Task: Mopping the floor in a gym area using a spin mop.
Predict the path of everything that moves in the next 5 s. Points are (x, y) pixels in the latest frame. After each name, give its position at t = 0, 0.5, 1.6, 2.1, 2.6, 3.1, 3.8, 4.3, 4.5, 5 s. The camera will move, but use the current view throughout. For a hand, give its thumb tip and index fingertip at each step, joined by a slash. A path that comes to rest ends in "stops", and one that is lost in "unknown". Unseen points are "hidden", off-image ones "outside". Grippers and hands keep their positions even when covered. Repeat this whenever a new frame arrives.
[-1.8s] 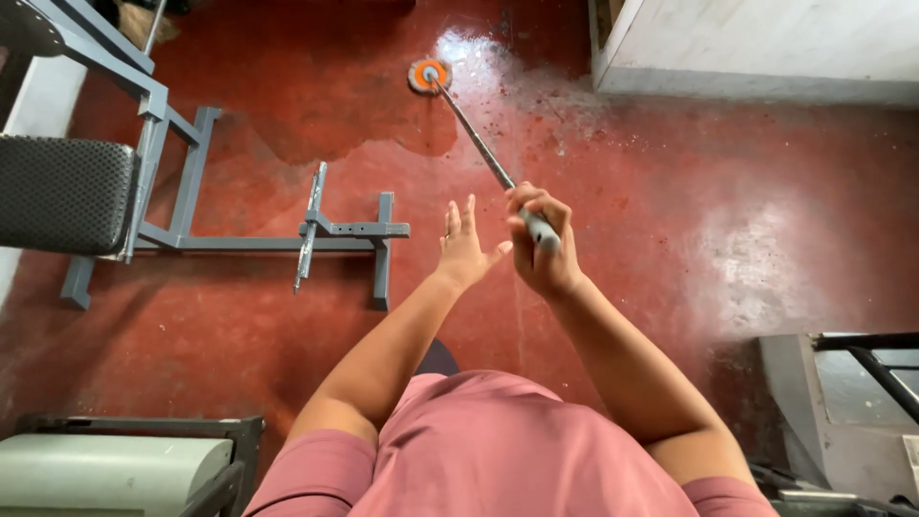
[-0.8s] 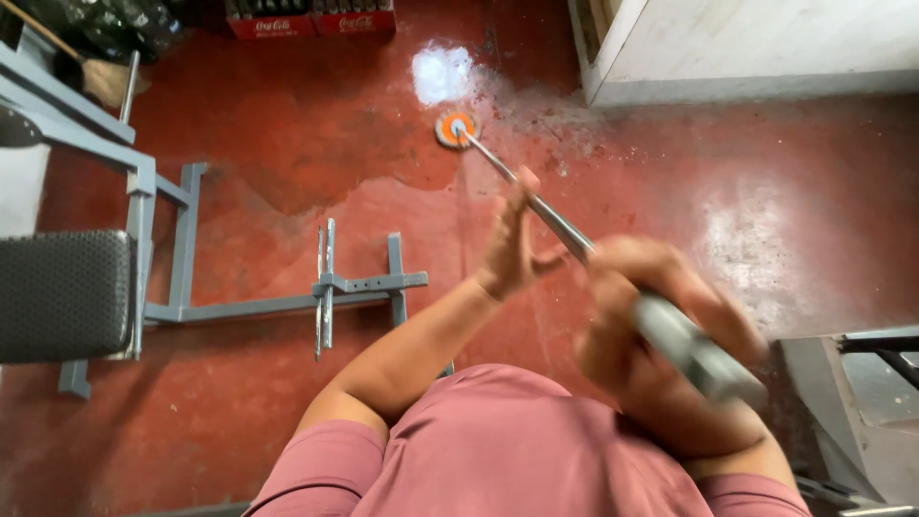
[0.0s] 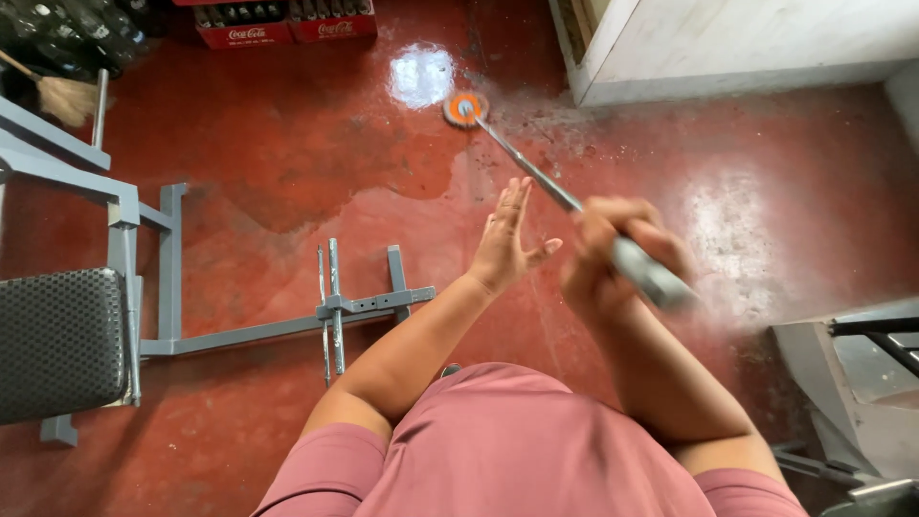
spin mop with orange head: (534, 172) (550, 171) (630, 188) (657, 192) (651, 177) (661, 195) (725, 252) (677, 210) (778, 265) (716, 217)
left hand: (560, 248)/(526, 179) (608, 264)/(586, 174) (628, 267)/(610, 183) (604, 274)/(580, 204) (619, 280)/(596, 205) (603, 297)/(577, 228) (686, 286)/(675, 221) (637, 291)/(638, 226) (701, 334)/(702, 256) (640, 289)/(636, 222)
right hand: (594, 221)/(617, 228) (638, 227)/(678, 238) (727, 241)/(762, 265) (767, 240)/(804, 277) (716, 223)/(739, 250) (699, 236)/(717, 257) (753, 296)/(792, 306) (694, 278)/(716, 296) (854, 327)/(893, 358) (770, 265)/(793, 290)

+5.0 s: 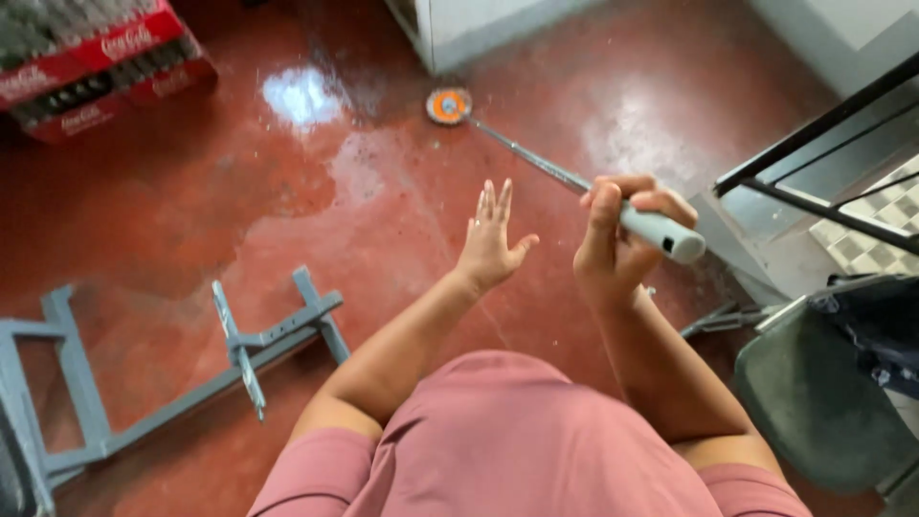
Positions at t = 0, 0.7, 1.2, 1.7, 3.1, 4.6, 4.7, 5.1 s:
spin mop with orange head: (536, 159) (483, 136) (435, 127) (472, 114) (505, 58) (609, 15) (605, 15) outside
left hand: (537, 240)/(508, 179) (521, 226)/(495, 161) (491, 226)/(480, 160) (531, 240)/(533, 163) (566, 128)/(536, 145) (644, 64)/(629, 78) (630, 74)/(614, 82) (724, 33)/(690, 51)
right hand: (598, 187)/(624, 203) (522, 179)/(549, 198) (473, 196)/(485, 217) (561, 170)/(577, 188) (498, 119)/(511, 164) (638, 117)/(629, 131) (613, 76)/(613, 95) outside/(780, 4)

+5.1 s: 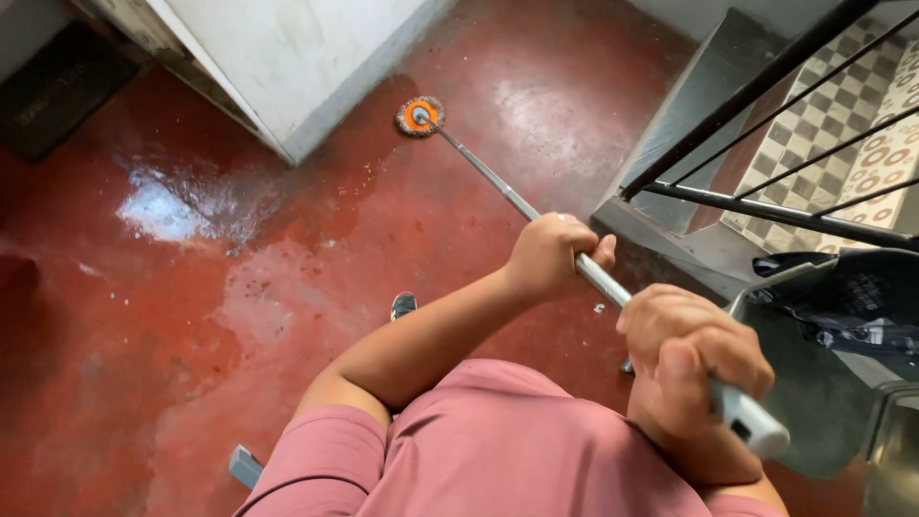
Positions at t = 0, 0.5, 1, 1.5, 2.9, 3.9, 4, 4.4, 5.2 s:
spin mop with orange head: (514, 198) (437, 54) (432, 10) (426, 31) (461, 171) outside outside outside outside
left hand: (604, 242)/(575, 264) (514, 121)/(493, 139) (497, 76)/(477, 91) (465, 114)/(453, 121) (522, 201)/(493, 226) (449, 65)/(438, 51) (446, 39)/(431, 38) (431, 65)/(410, 17) (372, 72)/(371, 63)
right hand: (663, 344)/(683, 380) (496, 124)/(501, 167) (475, 90)/(468, 105) (404, 95)/(416, 114) (519, 332)/(557, 334) (377, 6)/(394, 39) outside/(385, 24) outside/(388, 9) outside

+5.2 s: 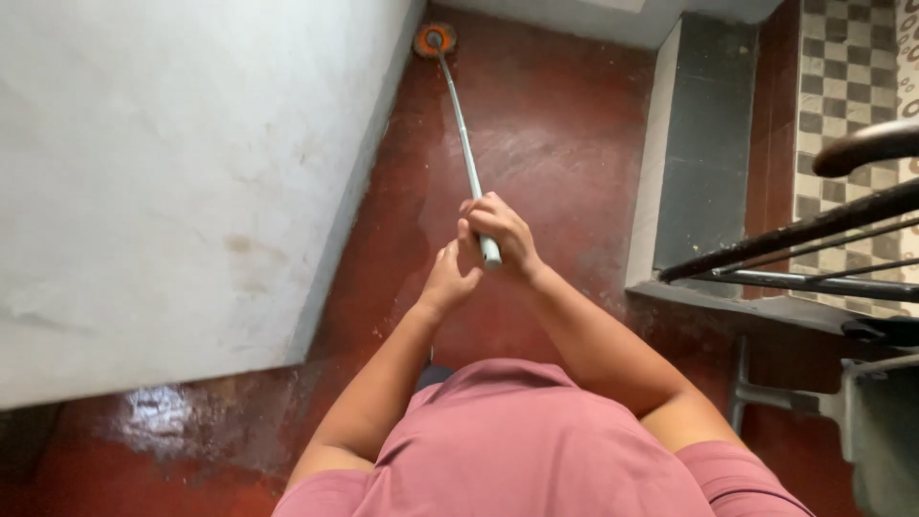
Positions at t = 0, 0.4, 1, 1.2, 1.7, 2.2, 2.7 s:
spin mop with orange head: (465, 141) (377, 155) (352, 145) (357, 157) (392, 158) (426, 165) (504, 229)
left hand: (487, 263)/(472, 240) (419, 281)/(410, 253) (406, 281)/(398, 259) (396, 287)/(400, 273) (415, 298)/(411, 267) (460, 273)/(465, 219) (569, 311)/(553, 290)
right hand: (462, 226)/(481, 238) (368, 247)/(385, 272) (331, 230)/(352, 247) (346, 246)/(360, 266) (383, 263)/(392, 276) (421, 285)/(433, 305) (517, 400)/(535, 427)

